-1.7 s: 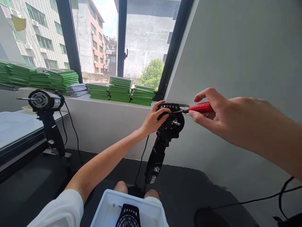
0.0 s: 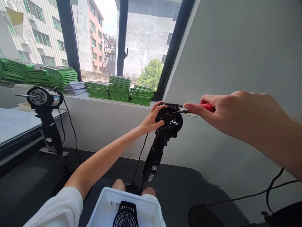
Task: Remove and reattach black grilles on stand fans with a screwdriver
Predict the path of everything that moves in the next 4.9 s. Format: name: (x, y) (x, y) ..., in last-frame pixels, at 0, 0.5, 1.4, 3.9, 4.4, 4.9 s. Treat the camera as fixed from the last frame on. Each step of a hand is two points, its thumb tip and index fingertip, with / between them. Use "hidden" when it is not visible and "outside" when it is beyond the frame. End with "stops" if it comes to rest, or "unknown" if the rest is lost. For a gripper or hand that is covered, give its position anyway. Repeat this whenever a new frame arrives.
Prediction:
red-handled screwdriver: (198, 108) (198, 108) (195, 111) hidden outside outside
left hand: (164, 121)/(168, 108) (165, 119)/(168, 108) (162, 112)/(169, 107) (106, 204)/(108, 204) (106, 211)/(112, 204) (113, 204)/(115, 206)
right hand: (190, 107)/(204, 109) (191, 104)/(209, 105) (192, 112)/(198, 107) unknown

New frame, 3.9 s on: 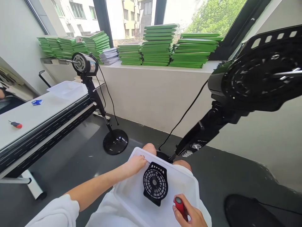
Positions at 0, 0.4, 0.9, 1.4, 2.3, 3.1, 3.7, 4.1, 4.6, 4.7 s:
red-handled screwdriver: hidden (176, 210) (175, 210) (189, 214) (204, 194) (253, 195) outside (284, 66) (294, 63) (290, 63)
small metal screw: hidden hidden hidden (160, 175) (186, 177) (219, 167) hidden hidden hidden hidden
left hand: (141, 164)/(143, 164) (141, 169)/(147, 166) (147, 166)/(149, 168) (160, 177)/(164, 163) (186, 167)/(178, 145) (195, 152)/(189, 132) (258, 90)/(246, 51) (260, 90)/(252, 54) (262, 90)/(254, 53) (261, 90)/(254, 52)

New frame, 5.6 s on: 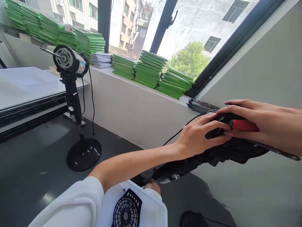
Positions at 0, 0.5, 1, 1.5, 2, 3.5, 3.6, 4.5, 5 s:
red-handled screwdriver: (258, 127) (262, 124) hidden hidden hidden outside outside outside outside
small metal screw: hidden hidden (231, 137) (231, 136) (229, 136) (227, 132) (221, 130) (221, 130) hidden
left hand: (229, 135)/(232, 132) (230, 136)/(225, 139) (228, 138)/(229, 139) (228, 138)/(228, 138) (229, 137)/(228, 139) (219, 132)/(226, 129) (217, 130)/(224, 128) (217, 129)/(221, 128) (217, 118)/(217, 101)

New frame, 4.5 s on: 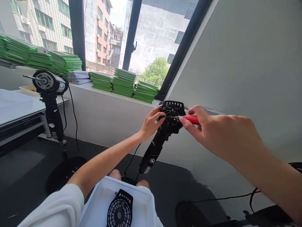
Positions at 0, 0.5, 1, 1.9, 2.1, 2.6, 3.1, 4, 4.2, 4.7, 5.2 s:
red-handled screwdriver: (189, 119) (188, 116) (189, 114) (185, 115) (184, 115) (188, 114) (187, 114) (184, 115) (189, 114) (181, 115) (187, 114)
left hand: (164, 117)/(166, 116) (162, 110)/(161, 100) (164, 109)/(163, 99) (163, 114)/(163, 102) (164, 112)/(163, 101) (161, 117)/(165, 104) (163, 114)/(165, 103) stops
right hand: (183, 118)/(195, 120) (183, 114)/(190, 114) (184, 113)/(196, 115) unknown

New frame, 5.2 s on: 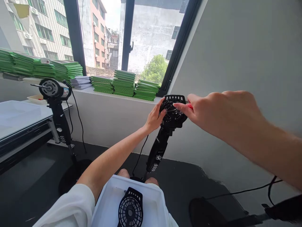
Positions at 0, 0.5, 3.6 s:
right hand: (181, 105)/(194, 108) (181, 104)/(189, 103) unknown

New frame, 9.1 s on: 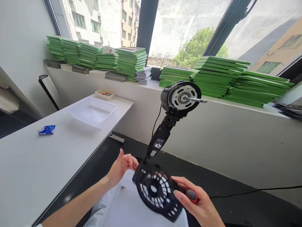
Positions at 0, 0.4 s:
red-handled screwdriver: (190, 195) (173, 187)
left hand: (128, 152)/(136, 162) (159, 190)/(156, 177)
right hand: (171, 187)/(167, 181) (160, 181)/(157, 185)

